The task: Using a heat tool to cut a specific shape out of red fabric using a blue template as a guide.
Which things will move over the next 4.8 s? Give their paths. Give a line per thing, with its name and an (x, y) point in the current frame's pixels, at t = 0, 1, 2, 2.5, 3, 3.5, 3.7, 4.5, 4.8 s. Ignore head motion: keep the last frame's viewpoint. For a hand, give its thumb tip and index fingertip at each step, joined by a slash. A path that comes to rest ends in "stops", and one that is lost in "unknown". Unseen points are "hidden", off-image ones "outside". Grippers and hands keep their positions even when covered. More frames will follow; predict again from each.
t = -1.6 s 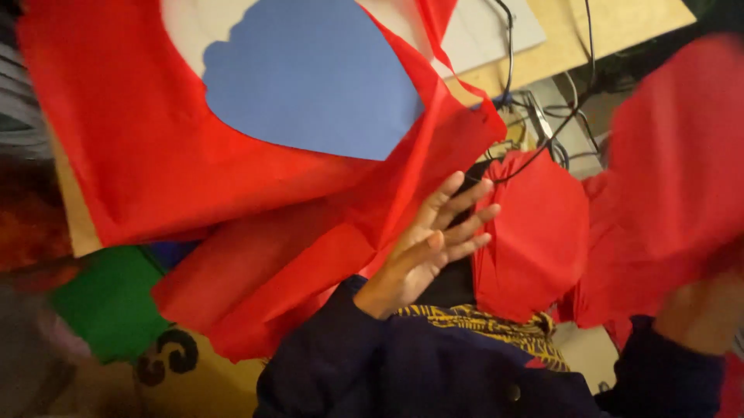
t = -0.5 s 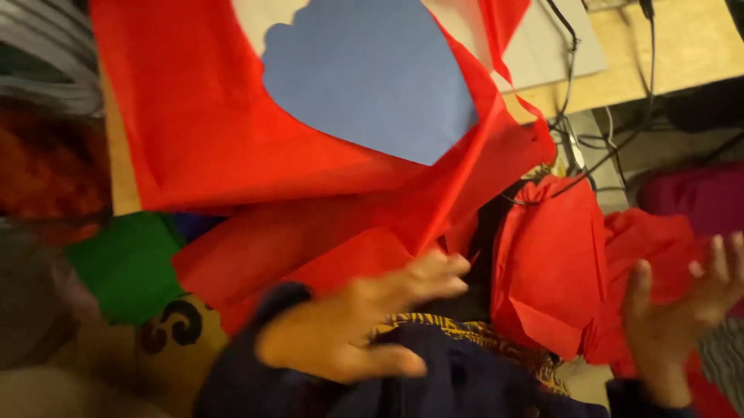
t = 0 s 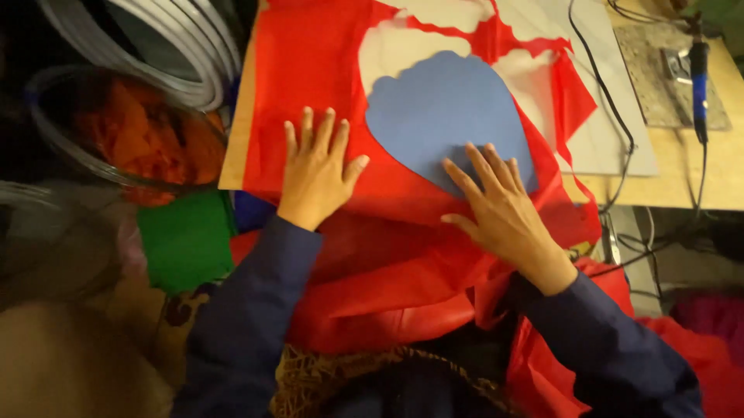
blue petal-shaped template: (448, 122) (522, 123) (522, 122) (514, 121) stops
large red fabric sheet: (378, 209) (408, 207) (409, 209) (398, 218) (407, 212) (410, 217) (394, 220) (397, 225) (405, 232)
left hand: (367, 159)/(345, 123) (330, 191)/(317, 161) (324, 216)/(321, 211) (270, 262)/(276, 275) (305, 254)/(276, 222) (279, 259)/(281, 285) (285, 275)/(312, 276) (287, 262)/(270, 240) (349, 222)/(329, 175)
right hand: (447, 216)/(448, 164) (543, 202)/(515, 166) (537, 200)/(514, 163) (530, 196)/(507, 163) (537, 201)/(510, 165) (545, 202)/(511, 167) (543, 202)/(511, 166) (544, 201)/(512, 167) (537, 212)/(513, 165)

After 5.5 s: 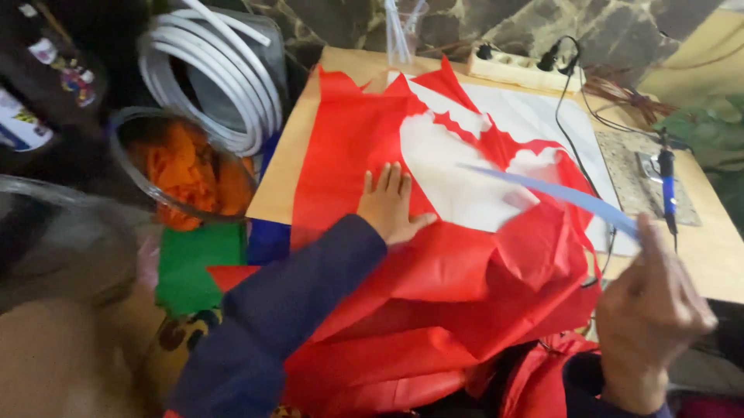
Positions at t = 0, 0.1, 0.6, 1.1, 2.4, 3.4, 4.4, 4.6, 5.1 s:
blue petal-shaped template: (558, 193) (598, 190) (493, 171) (416, 157) (357, 110) stops
large red fabric sheet: (418, 261) (423, 254) (419, 241) (409, 259) (414, 255) (404, 265) (408, 274) (398, 276) (411, 249)
left hand: (433, 219)/(407, 177) (433, 209)/(407, 167) (426, 168)/(407, 133) (421, 161)/(409, 131) (359, 158)/(364, 141) (313, 160)/(327, 142) (280, 126)/(270, 107) (264, 92)/(253, 90) (266, 66)/(266, 58)
right hand: (654, 261)/(643, 220) (662, 265)/(654, 229) (695, 288)/(683, 303) (458, 246)/(455, 204) (496, 324)/(485, 329) (532, 314)/(528, 313) (573, 360)/(572, 369) (607, 367)/(607, 364) (672, 297)/(671, 305)

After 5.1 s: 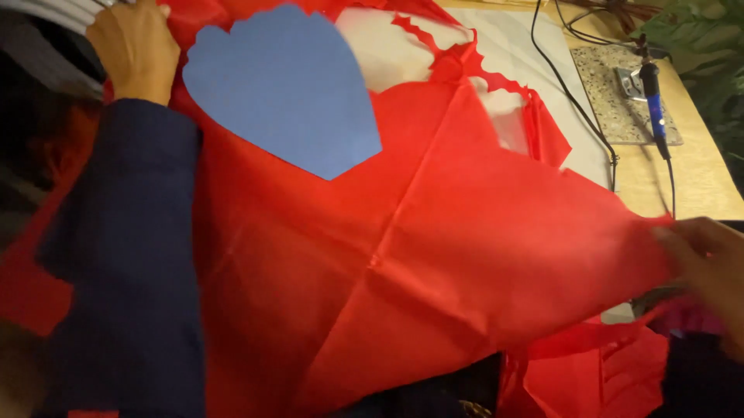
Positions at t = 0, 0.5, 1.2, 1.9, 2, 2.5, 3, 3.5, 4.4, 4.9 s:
blue petal-shaped template: (285, 91) (285, 91) (285, 91) (285, 60) (297, 51) (435, 107) (442, 134) (440, 26) (485, 159) (460, 246)
large red fabric sheet: (378, 226) (381, 185) (379, 204) (364, 219) (352, 216) (345, 220) (341, 216) (295, 152) (304, 199) (312, 159)
left hand: (150, 15)/(148, 4) outside (326, 164)/(298, 128) (320, 162)/(292, 123) (314, 160)/(288, 119) (177, 209)/(160, 190) (173, 214)/(158, 236) outside (370, 161)/(363, 117) (368, 124)/(366, 93)
right hand: (655, 231)/(652, 239) (667, 174)/(678, 174) (484, 148)/(492, 115) (351, 75)/(361, 68) (371, 66)/(374, 69) (514, 128)/(508, 130) (512, 142)/(514, 152) (514, 86)/(509, 89) (552, 192)/(554, 206) (517, 223)/(520, 212)

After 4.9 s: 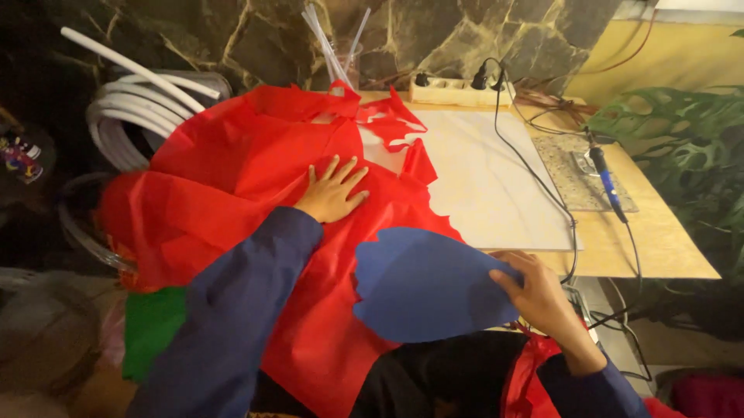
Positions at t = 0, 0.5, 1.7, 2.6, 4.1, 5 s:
blue petal-shaped template: (432, 284) (453, 304) (531, 132) (392, 197) (410, 214) (419, 208)
large red fabric sheet: (320, 221) (326, 233) (328, 216) (291, 241) (303, 283) (323, 259)
left hand: (365, 193)/(366, 171) (364, 191)/(363, 168) (334, 149)/(322, 135) (323, 327)/(301, 287) outside/(427, 417) (204, 166)/(192, 173)
right hand: (489, 272)/(492, 263) (499, 262)/(497, 254) (628, 127)/(639, 123) (453, 195)/(453, 199) (466, 202)/(469, 205) (473, 201)/(477, 198)

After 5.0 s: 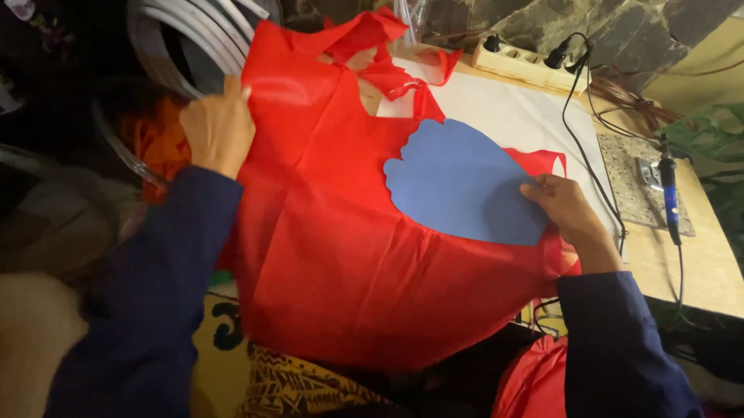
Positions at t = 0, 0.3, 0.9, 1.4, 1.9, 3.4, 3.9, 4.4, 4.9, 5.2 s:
blue petal-shaped template: (463, 182) (465, 157) (474, 140) (582, 107) (445, 190) (461, 173) (452, 166) (428, 155) (448, 163) (460, 166)
large red fabric sheet: (349, 215) (354, 183) (358, 208) (375, 205) (358, 200) (360, 190) (350, 191) (345, 187) (349, 185) (361, 193)
left hand: (245, 88)/(232, 93) (248, 71)/(236, 66) (389, 149)/(378, 128) (408, 194)/(406, 162) (380, 213)/(393, 178) (451, 199)/(444, 170) (451, 199)/(445, 165) stops
right hand: (521, 187)/(524, 185) (523, 170)/(526, 171) (536, 155)/(536, 154) (625, 145)/(624, 138) (502, 185)/(509, 171) (509, 164)/(520, 161) (450, 81)/(460, 94) (434, 87)/(454, 87) (473, 63)/(474, 26) (519, 100)/(521, 81)

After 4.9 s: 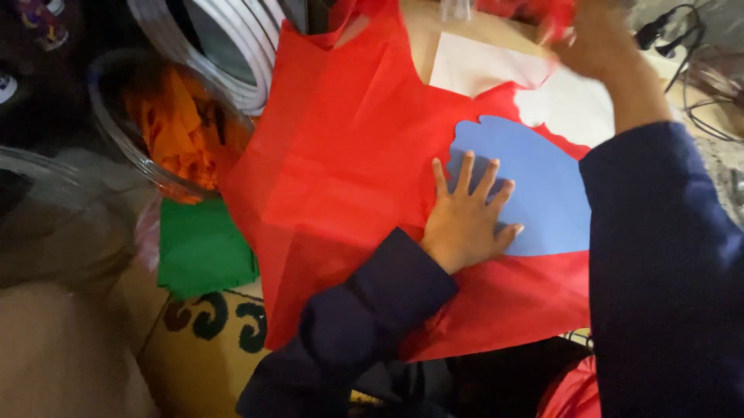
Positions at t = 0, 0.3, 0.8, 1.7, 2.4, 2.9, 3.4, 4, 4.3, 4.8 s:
blue petal-shaped template: (521, 188) (535, 191) (537, 195) (549, 199) (551, 198) (551, 198) stops
large red fabric sheet: (384, 186) (398, 195) stops
left hand: (519, 227)/(510, 183) (520, 229)/(511, 183) (522, 232)/(515, 188) (527, 232)/(523, 188) (531, 232)/(525, 187) (532, 232)/(526, 188) (532, 232)/(527, 189) (513, 196)/(517, 160) (512, 197)/(514, 156) (511, 198)/(512, 149)
right hand: (554, 53)/(563, 4) (619, 112)/(623, 86) (626, 215)/(617, 192) (653, 222)/(641, 201) (655, 223)/(642, 205) (656, 224)/(641, 206) (629, 228)/(634, 214) (617, 228)/(629, 207) (621, 228)/(633, 204) (624, 233)/(638, 204)

